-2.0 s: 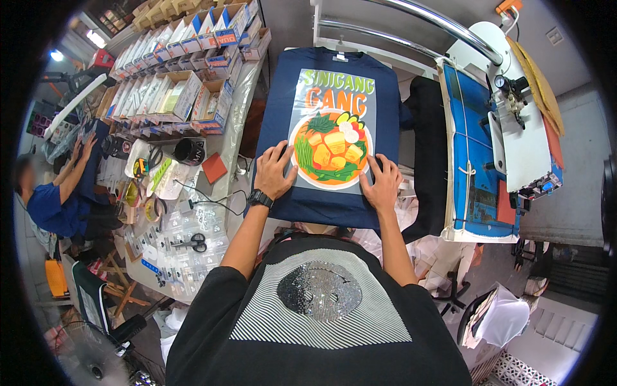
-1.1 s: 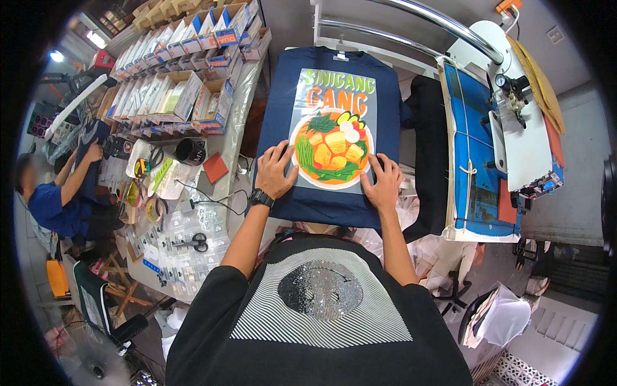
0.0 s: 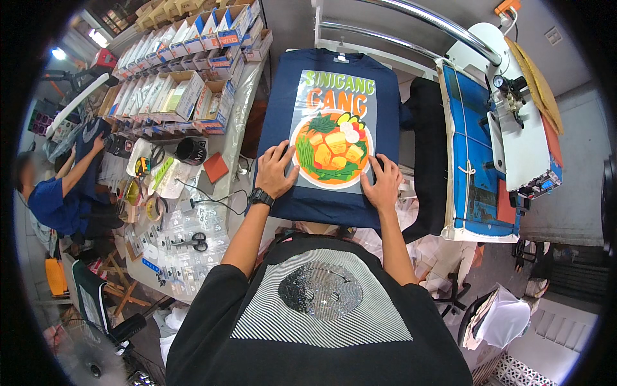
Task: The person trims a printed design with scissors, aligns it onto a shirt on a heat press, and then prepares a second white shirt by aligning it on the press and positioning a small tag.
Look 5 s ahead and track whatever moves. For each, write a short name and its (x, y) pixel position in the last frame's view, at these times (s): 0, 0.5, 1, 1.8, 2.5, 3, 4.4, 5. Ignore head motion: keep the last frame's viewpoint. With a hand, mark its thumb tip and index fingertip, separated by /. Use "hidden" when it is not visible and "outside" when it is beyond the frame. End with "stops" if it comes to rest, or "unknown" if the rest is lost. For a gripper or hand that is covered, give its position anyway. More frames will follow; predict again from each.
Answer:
blue heat press head with control box: (487, 154) (487, 154) (487, 154) (488, 155) (477, 150) (402, 131) (344, 133) (344, 133)
black T-shirt with Future Adobo rooster print: (427, 154) (427, 154) (427, 154) (427, 154) (427, 154) (427, 154) (472, 181) (542, 304)
left hand: (296, 168)/(293, 147) (296, 168)/(293, 147) (296, 167)/(293, 147) (229, 200)/(229, 198) (273, 265)/(270, 265) (273, 242)/(272, 237) (381, 225)/(376, 219) (550, 303)/(567, 284)
right hand: (364, 175)/(372, 158) (365, 175)/(373, 157) (365, 175)/(373, 158) (514, 204)/(520, 203) (506, 205)/(508, 204) (438, 193)/(459, 183) (410, 334)/(415, 327) (501, 267)/(509, 276)

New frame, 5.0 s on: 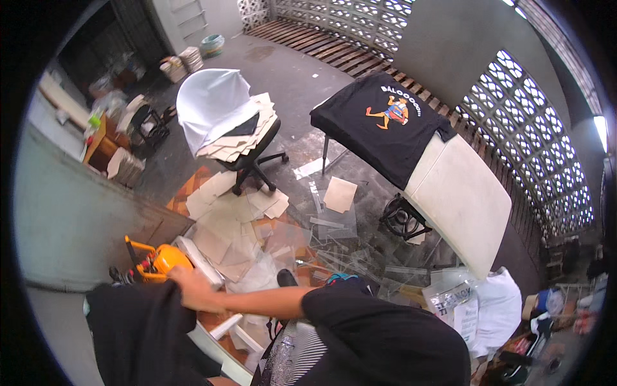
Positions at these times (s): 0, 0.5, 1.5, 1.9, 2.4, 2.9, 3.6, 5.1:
black T-shirt with Future Adobo rooster print: (145, 333) (333, 6) (438, 39) (409, 61) (400, 113) (436, 139) stops
left hand: (148, 380)/outside (77, 153)/(87, 138) outside (322, 53)/(321, 54) (299, 122)/(302, 120) (328, 173)/(325, 173) (418, 266)/(415, 266) (414, 308)/(411, 305)
right hand: (188, 294)/(177, 269) (367, 186)/(371, 175) (539, 81)/(541, 73) (458, 153)/(459, 140) (406, 201)/(412, 191) (378, 280)/(380, 280) outside outside

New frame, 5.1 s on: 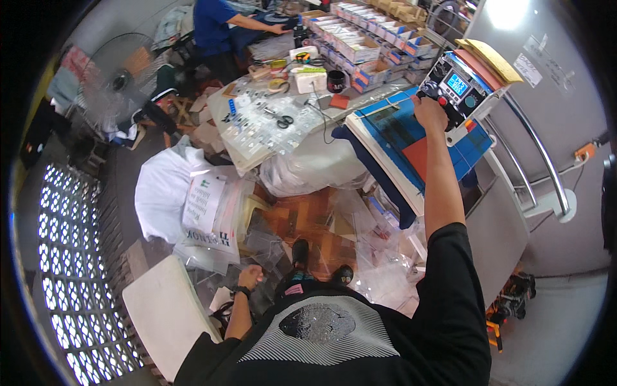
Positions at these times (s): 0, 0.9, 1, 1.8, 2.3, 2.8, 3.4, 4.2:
navy T-shirt with Sinigang Gang print: (376, 176) (376, 176) (376, 176) (376, 176) (376, 176) (376, 176) (376, 176) (415, 151)
blue heat press head with control box: (429, 140) (427, 137) (430, 138) (429, 135) (447, 146) (470, 178) (502, 233) (506, 230)
left hand: (258, 270)/(260, 271) (270, 307)/(271, 307) (275, 315)/(277, 316) (274, 308)/(275, 308) (273, 336)/(272, 338) (273, 271)/(275, 273) (271, 281)/(267, 284) (327, 137)/(328, 149)
right hand: (411, 95)/(419, 106) (406, 93)/(414, 101) (410, 95)/(418, 103) (406, 96)/(414, 103) (427, 116)/(434, 124) (474, 176)/(478, 182) (510, 250)/(513, 251) (412, 242)/(400, 242)

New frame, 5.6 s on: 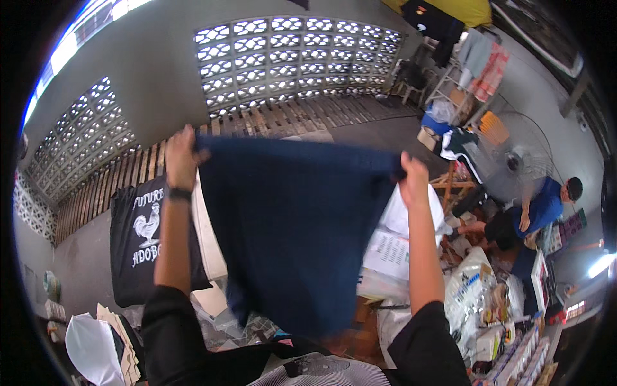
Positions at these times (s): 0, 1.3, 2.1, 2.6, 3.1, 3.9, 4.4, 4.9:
navy T-shirt with Sinigang Gang print: (294, 232) (260, 201) (260, 201) (260, 201) (260, 201) hidden hidden hidden
plain white T-shirt: (388, 255) (388, 255) (388, 255) (389, 250) (404, 364) (435, 364) outside outside
clear transfer sheet with small lettering: (389, 255) (389, 255) (380, 242) (349, 253) (449, 316) (457, 316) stops
left hand: (190, 148)/(188, 134) (216, 296)/(218, 299) (347, 245)/(343, 245) (325, 258)/(325, 256) (458, 292)/(461, 295) (438, 356)/(437, 361) (406, 361)/(409, 368) (377, 375)/(386, 379)
right hand: (406, 153)/(400, 156) (342, 256)/(343, 259) (394, 278)/(393, 279) (394, 261)/(397, 264) (394, 370)/(394, 370) (400, 382)/outside outside outside

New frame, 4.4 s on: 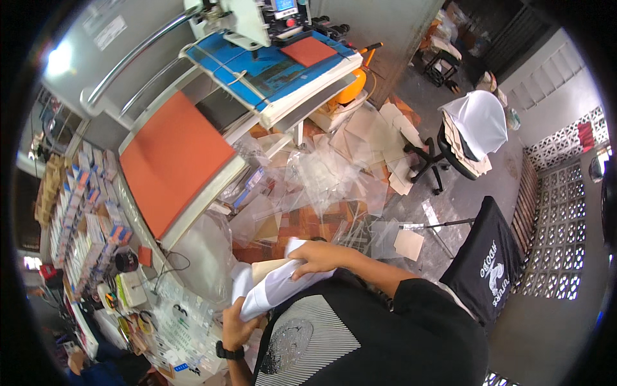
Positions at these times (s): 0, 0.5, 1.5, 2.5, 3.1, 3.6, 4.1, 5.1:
plain white T-shirt: (278, 282) (312, 253) (230, 315) (184, 327) (118, 187) (166, 164) (191, 173) (217, 222)
beige cardboard shirt insert: (268, 268) (324, 214) hidden hidden hidden hidden hidden hidden
left hand: (264, 314)/(253, 303) (298, 297)/(286, 293) (231, 341)/(224, 336) (131, 338)/(128, 342) (82, 226)/(83, 231) (120, 166)/(120, 176) (174, 269)/(185, 259) (223, 327)/(228, 326)
right hand: (295, 276)/(297, 268) (346, 197)/(347, 195) (266, 287)/(252, 283) (311, 147)/(318, 142) (194, 67)/(203, 62) (195, 88)/(200, 86) (283, 159)/(281, 174) (333, 211)/(338, 214)

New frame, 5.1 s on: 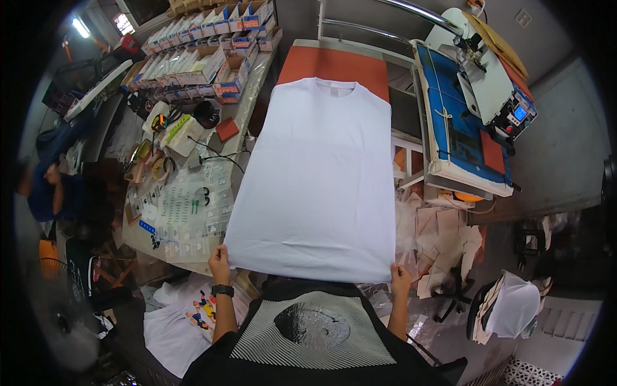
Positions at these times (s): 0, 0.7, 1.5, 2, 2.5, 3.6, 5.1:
plain white T-shirt: (318, 179) (332, 125) (328, 110) (321, 126) (321, 126) (329, 129) (327, 132)
small red square pad: (227, 129) (227, 129) (227, 129) (224, 126) (253, 96) hidden hidden
left hand: (222, 245)/(227, 248) (313, 137)/(308, 120) (276, 91)/(275, 94) (238, 116)/(234, 119) (249, 102)/(246, 97) (330, 93)/(327, 89) (324, 111)/(326, 94)
right hand: (392, 262)/(390, 266) (357, 145)/(358, 133) (399, 113)/(401, 115) (410, 144)/(413, 143) (325, 87)/(319, 73) (342, 94)/(340, 89) (344, 113)/(342, 98)

